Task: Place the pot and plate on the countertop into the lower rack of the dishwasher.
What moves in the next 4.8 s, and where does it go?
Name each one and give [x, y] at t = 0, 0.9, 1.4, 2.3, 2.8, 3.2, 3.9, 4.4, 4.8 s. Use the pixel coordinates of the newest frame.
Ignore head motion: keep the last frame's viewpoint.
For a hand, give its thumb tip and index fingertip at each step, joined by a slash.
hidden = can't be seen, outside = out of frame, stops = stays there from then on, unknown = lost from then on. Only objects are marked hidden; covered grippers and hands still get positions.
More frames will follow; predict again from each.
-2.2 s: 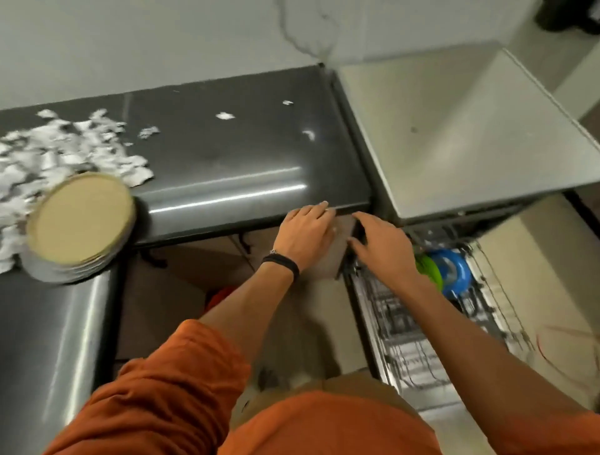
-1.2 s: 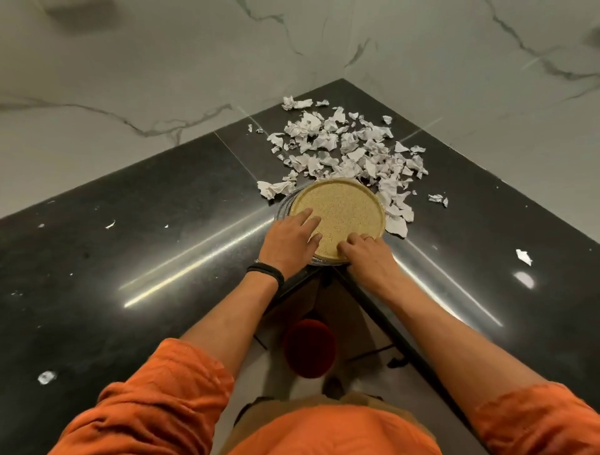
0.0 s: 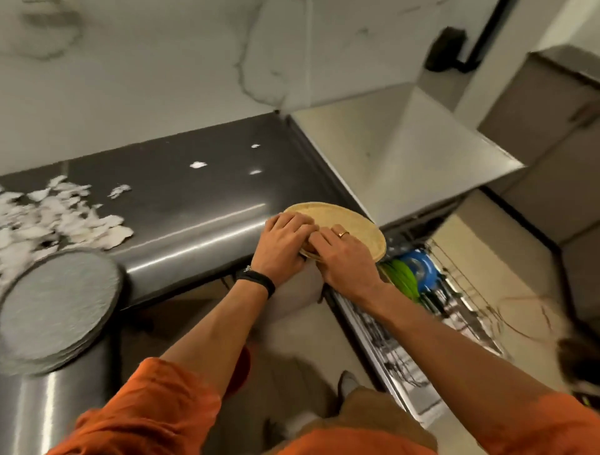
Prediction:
tan plate: [337, 228] [399, 281] [376, 283] [381, 281] stops
grey speckled plate: [59, 305] [59, 305] [59, 305] [59, 305] [59, 305] [59, 305] [59, 305] [59, 305] [47, 302]
left hand: [305, 247]/[314, 232] [388, 282]/[394, 286] [374, 278]/[375, 283] [379, 275]/[381, 276] [383, 276]/[385, 277] [413, 271]/[409, 272] [300, 233]/[289, 205] [107, 303]/[82, 284] [50, 331]/[23, 324]
right hand: [319, 253]/[314, 242] [410, 296]/[404, 282] [383, 294]/[381, 283] [385, 288]/[386, 286] [395, 293]/[397, 286] [425, 276]/[428, 269] [319, 234]/[317, 211] [136, 292]/[122, 267] [99, 306]/[71, 307]

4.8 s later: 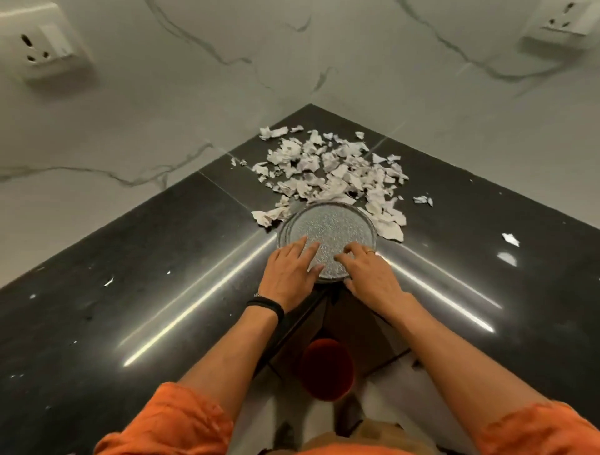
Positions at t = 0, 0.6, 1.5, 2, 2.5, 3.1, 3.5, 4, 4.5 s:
grey speckled plate: [330, 236] [345, 233] outside outside outside outside outside outside outside
left hand: [321, 265]/[316, 243] [348, 251]/[340, 235] [503, 434]/[529, 447] outside outside outside outside outside outside
right hand: [349, 277]/[338, 258] [371, 263]/[365, 255] outside outside outside outside outside outside outside

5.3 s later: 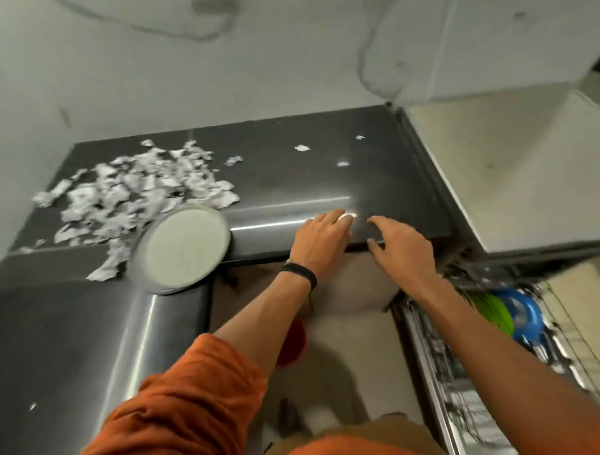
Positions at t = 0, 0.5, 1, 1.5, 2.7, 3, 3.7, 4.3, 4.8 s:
white plate: [186, 247] [186, 247] [203, 242] [247, 215] [488, 339] [463, 324] [454, 321] [463, 317] [471, 316]
left hand: [345, 231]/[347, 220] [195, 251]/[191, 241] [180, 253]/[172, 238] [221, 252]/[219, 219] [476, 316]/[488, 320] [451, 312]/[461, 314] [447, 303]/[456, 309] [459, 306]/[459, 308] [471, 308]/[475, 307]
right hand: [370, 241]/[371, 218] [223, 244]/[211, 225] [230, 253]/[218, 251] [252, 227]/[246, 227] [510, 358]/[506, 339] [476, 345]/[475, 331] [464, 334]/[464, 323] [469, 326]/[468, 321] [497, 325]/[499, 320]

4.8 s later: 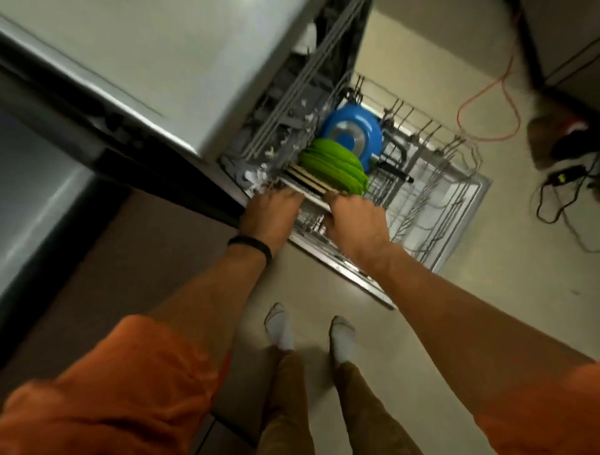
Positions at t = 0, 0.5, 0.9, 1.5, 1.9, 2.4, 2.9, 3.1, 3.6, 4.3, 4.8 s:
grey speckled plate: outside outside outside outside outside outside outside outside [317, 287] [307, 224] [301, 212]
left hand: [291, 212]/[296, 205] [179, 297]/[166, 250] outside outside outside unknown
right hand: [328, 211]/[327, 200] [197, 300]/[202, 262] outside outside outside unknown

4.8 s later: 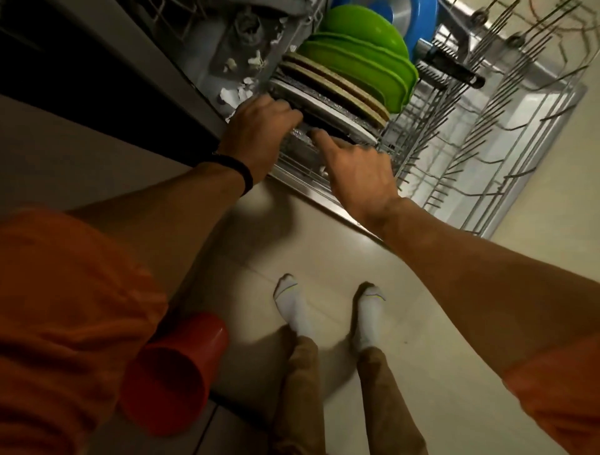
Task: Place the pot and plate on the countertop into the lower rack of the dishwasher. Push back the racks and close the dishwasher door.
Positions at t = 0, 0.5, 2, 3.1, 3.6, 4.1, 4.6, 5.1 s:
grey speckled plate: [309, 134] [311, 115] [428, 114] [428, 114] hidden hidden hidden hidden
lower dishwasher rack: [422, 113] [422, 113] [422, 113] [341, 15] outside outside [283, 9] [283, 9]
left hand: [281, 120]/[293, 119] [295, 117]/[301, 110] [591, 134]/[576, 138] [431, 82]/[425, 64] [329, 14]/[333, 8] [342, 20]/[337, 0] [562, 90]/[547, 67] [563, 193]/[557, 185]
right hand: [345, 164]/[316, 125] [333, 147]/[319, 113] outside/[596, 112] [457, 65]/[438, 51] [340, 6]/outside [373, 1]/outside [599, 68]/[570, 41] [586, 176]/[566, 169]

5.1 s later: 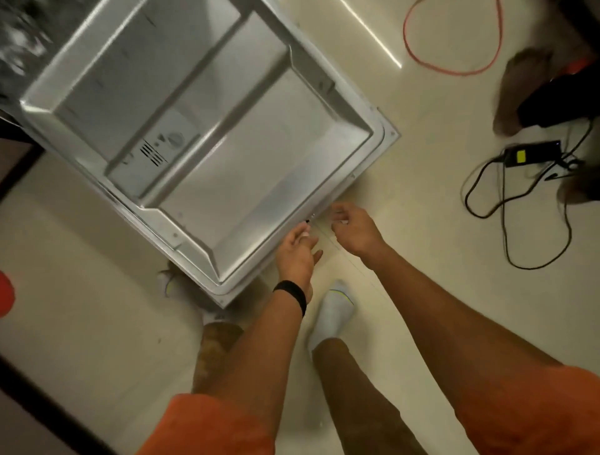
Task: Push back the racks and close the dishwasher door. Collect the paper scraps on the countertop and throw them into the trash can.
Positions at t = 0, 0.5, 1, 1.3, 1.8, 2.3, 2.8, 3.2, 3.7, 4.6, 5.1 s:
dishwasher door: [211, 131] [233, 163] [209, 122] [104, 24] hidden hidden hidden hidden hidden hidden hidden
left hand: [307, 236]/[309, 226] [306, 240]/[302, 235] [302, 263]/[292, 242] [197, 255]/[185, 219] unknown
right hand: [336, 225]/[332, 211] [317, 227]/[311, 214] [330, 236]/[313, 215] [263, 182]/[240, 149] unknown

